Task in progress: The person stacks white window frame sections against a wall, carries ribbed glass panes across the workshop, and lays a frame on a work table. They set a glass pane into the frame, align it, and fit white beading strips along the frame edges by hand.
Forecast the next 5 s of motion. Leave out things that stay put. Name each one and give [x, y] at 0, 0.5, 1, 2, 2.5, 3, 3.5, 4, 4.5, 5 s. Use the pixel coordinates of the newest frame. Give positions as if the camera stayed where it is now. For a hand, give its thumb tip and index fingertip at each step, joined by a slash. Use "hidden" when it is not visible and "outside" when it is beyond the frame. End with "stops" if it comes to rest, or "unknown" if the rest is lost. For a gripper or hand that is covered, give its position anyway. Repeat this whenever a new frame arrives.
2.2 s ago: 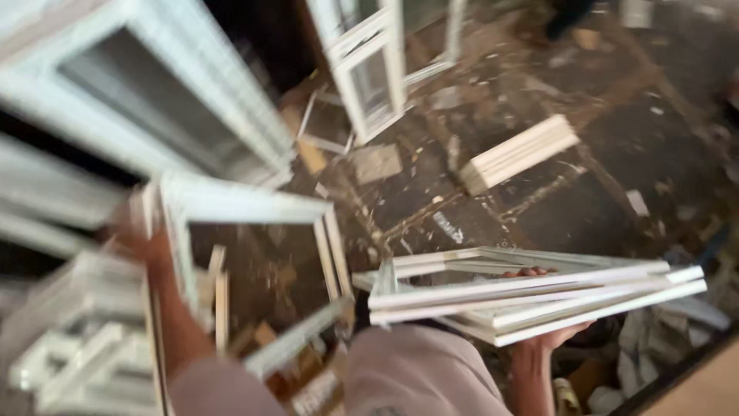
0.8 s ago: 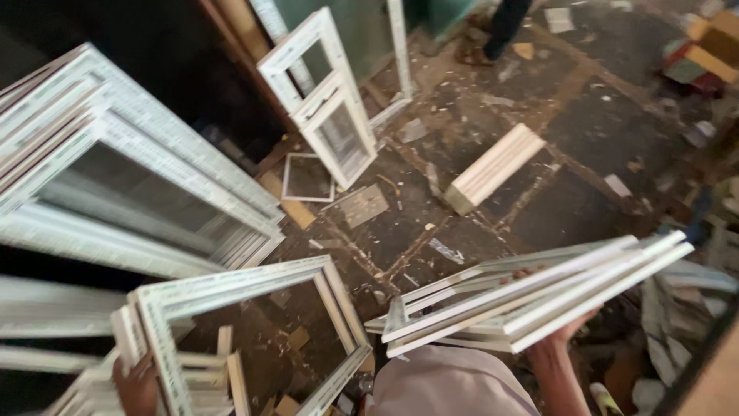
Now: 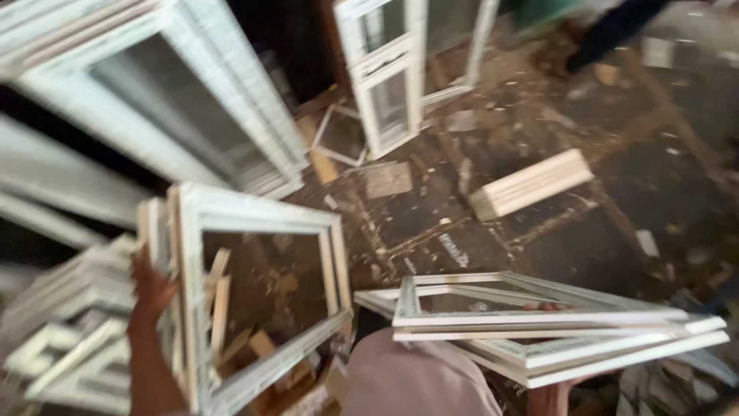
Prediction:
bunch of white window frames: [537, 324] [532, 324] [554, 280] [441, 144] [310, 110] [236, 110] [220, 119] stops
white window frame: [248, 295] [240, 294] [264, 288] [292, 312] [315, 311] [318, 302] [317, 286] [304, 282] [305, 293] [304, 310]
white window frame: [268, 295] [266, 292] [276, 288] [275, 299] [308, 288] [314, 272] [316, 254] [294, 273] [313, 311] [333, 343]
left hand: [196, 265]/[143, 227] [189, 274]/[145, 232] [231, 264]/[176, 236] [292, 338]/[243, 312] [303, 344]/[276, 322] [320, 305]/[293, 291] [325, 306]/[287, 292] [309, 312]/[257, 286] [318, 325]/[273, 282] [309, 325]/[316, 320]
right hand: [630, 346]/[583, 301] [632, 348]/[591, 303] [650, 306]/[620, 268] [521, 124]/[485, 85] [317, 73]/[288, 49] [198, 48]/[190, 44] [155, 23]/[143, 39] [251, 142]/[247, 168] [321, 209]/[324, 190] [322, 321]/[329, 297]

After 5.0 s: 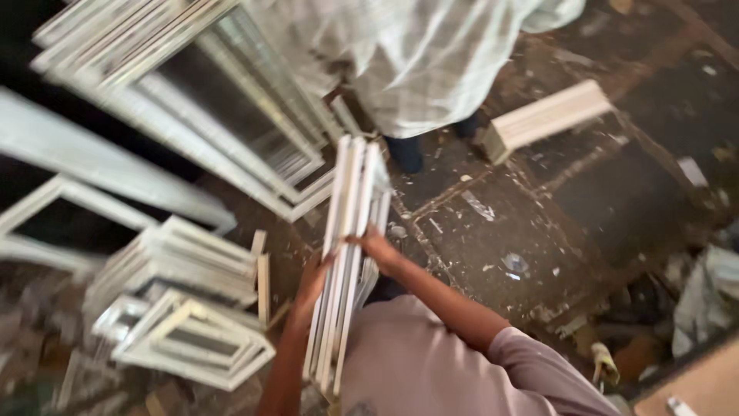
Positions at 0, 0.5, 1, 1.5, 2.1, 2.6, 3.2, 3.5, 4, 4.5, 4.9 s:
white window frame: [335, 260] [316, 227] [240, 186] [238, 133] [238, 128] [238, 128] [238, 128] [238, 128] [238, 128] [238, 128] hidden
white window frame: [358, 263] [365, 248] [315, 216] [301, 209] [299, 205] [310, 188] [328, 224] [378, 284] outside outside outside
left hand: [334, 249]/[341, 249] [301, 224]/[300, 219] [216, 149]/[219, 161] [170, 68]/[168, 79] [283, 166]/[289, 169] [322, 200]/[313, 182] [337, 241]/[340, 224] [377, 326]/[403, 301] outside outside [632, 313]/[625, 304]
right hand: [343, 237]/[349, 222] [392, 234]/[389, 233] [333, 213]/[331, 214] [331, 197]/[326, 200] [327, 190]/[331, 201] [320, 179]/[326, 195] [390, 228]/[381, 234] [447, 302]/[435, 300] [498, 402]/[481, 383] outside outside

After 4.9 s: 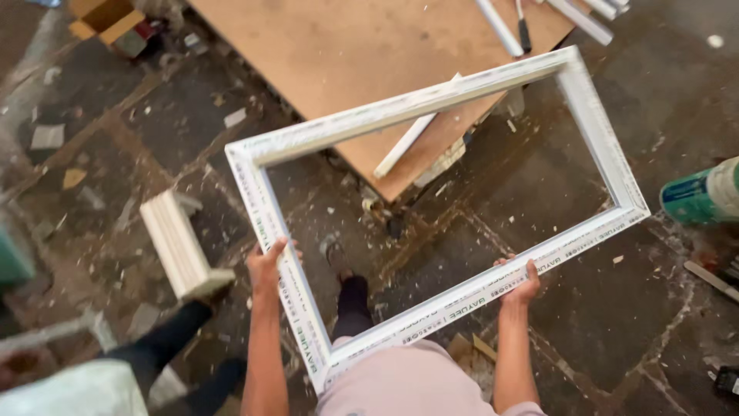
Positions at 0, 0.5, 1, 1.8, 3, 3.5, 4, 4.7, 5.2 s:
white window frame: [433, 214] [398, 145] [390, 86] [341, 22] [307, 25] [315, 33] [317, 27] stops
short white beading strip: [413, 133] [413, 133] [413, 133] [413, 133] [413, 133] [413, 133] [431, 132] [350, 115] [342, 196]
left hand: [284, 242]/[284, 240] [217, 157]/[230, 170] [207, 72]/[213, 87] outside outside outside [291, 97]/[295, 79] [299, 130]/[306, 103] [308, 208]/[317, 189]
right hand: [538, 255]/[518, 248] [479, 171]/[470, 170] [486, 126]/[469, 117] [379, 76]/[377, 75] [293, 97]/[293, 111] [297, 121]/[301, 129] [392, 160]/[412, 165] [342, 174]/[348, 164] [464, 190]/[451, 187]

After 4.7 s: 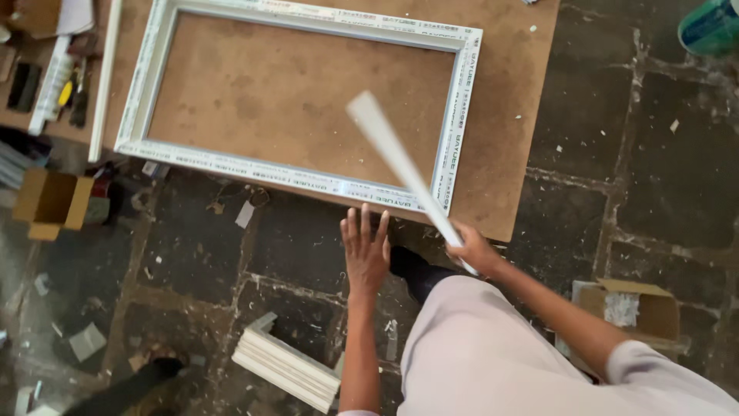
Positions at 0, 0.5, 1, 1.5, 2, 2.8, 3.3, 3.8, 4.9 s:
short white beading strip: [410, 179] [464, 268] [453, 113] [445, 105] [446, 113] [444, 120] [439, 124] [444, 126] [449, 106]
left hand: [386, 236]/[383, 210] [435, 299]/[428, 273] [434, 149]/[418, 142] [427, 146]/[419, 141] [435, 152]/[425, 147] [428, 171]/[422, 167] [423, 161]/[414, 168] [439, 150]/[430, 160] [430, 129]/[422, 135]
right hand: [448, 248]/[442, 231] [592, 196]/[568, 196] [727, 184]/[704, 187] [728, 97]/[709, 104] [635, 44]/[622, 54] [533, 17]/[531, 27] [460, 79]/[446, 72] [452, 102]/[442, 101] [445, 96]/[433, 94]

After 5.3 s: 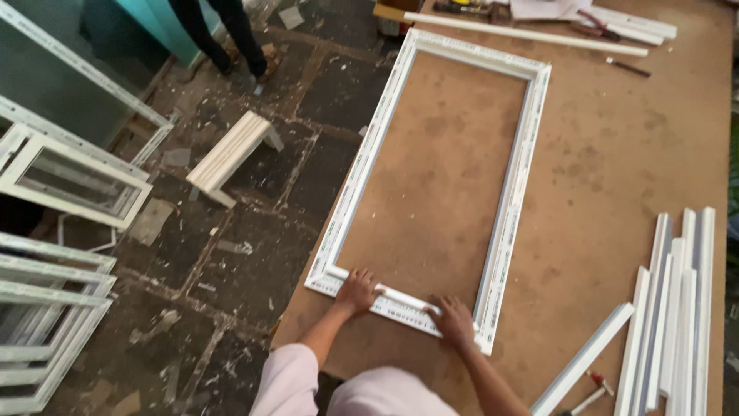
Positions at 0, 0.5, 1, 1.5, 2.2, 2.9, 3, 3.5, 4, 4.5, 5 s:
short white beading strip: [402, 298] [399, 305] [414, 270] [552, 340] hidden hidden hidden hidden hidden hidden hidden
ribbed glass pane: hidden hidden hidden hidden hidden outside outside outside outside outside [323, 6]
left hand: [388, 290]/[380, 281] [387, 297]/[375, 284] [415, 267]/[403, 247] [294, 383]/[284, 365] [147, 330]/[135, 313] [208, 123]/[209, 116] [198, 89]/[200, 90] outside outside outside outside
right hand: [422, 304]/[431, 291] [423, 311]/[435, 309] [435, 296]/[446, 292] [487, 370]/[488, 386] [358, 285]/[372, 279] [263, 144]/[275, 137] [260, 110]/[270, 104] outside outside outside outside

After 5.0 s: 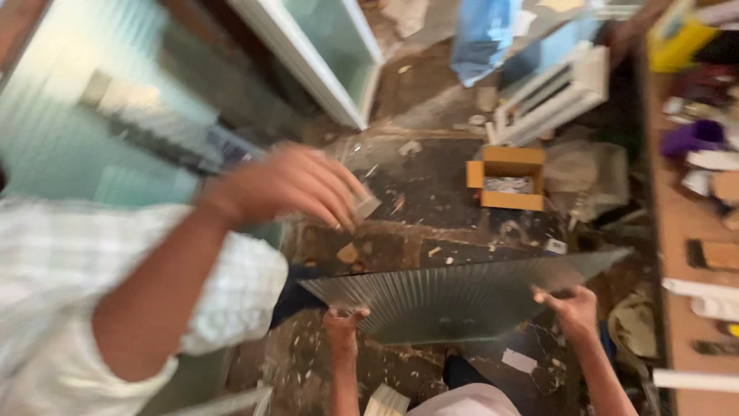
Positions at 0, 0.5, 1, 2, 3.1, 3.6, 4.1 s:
ribbed glass pane: [456, 300] [530, 332] [545, 393] outside outside outside outside
left hand: [368, 310]/[355, 307] [455, 250]/[455, 245] [514, 287]/[530, 282] outside unknown
right hand: [536, 294]/[544, 295] outside outside outside outside unknown

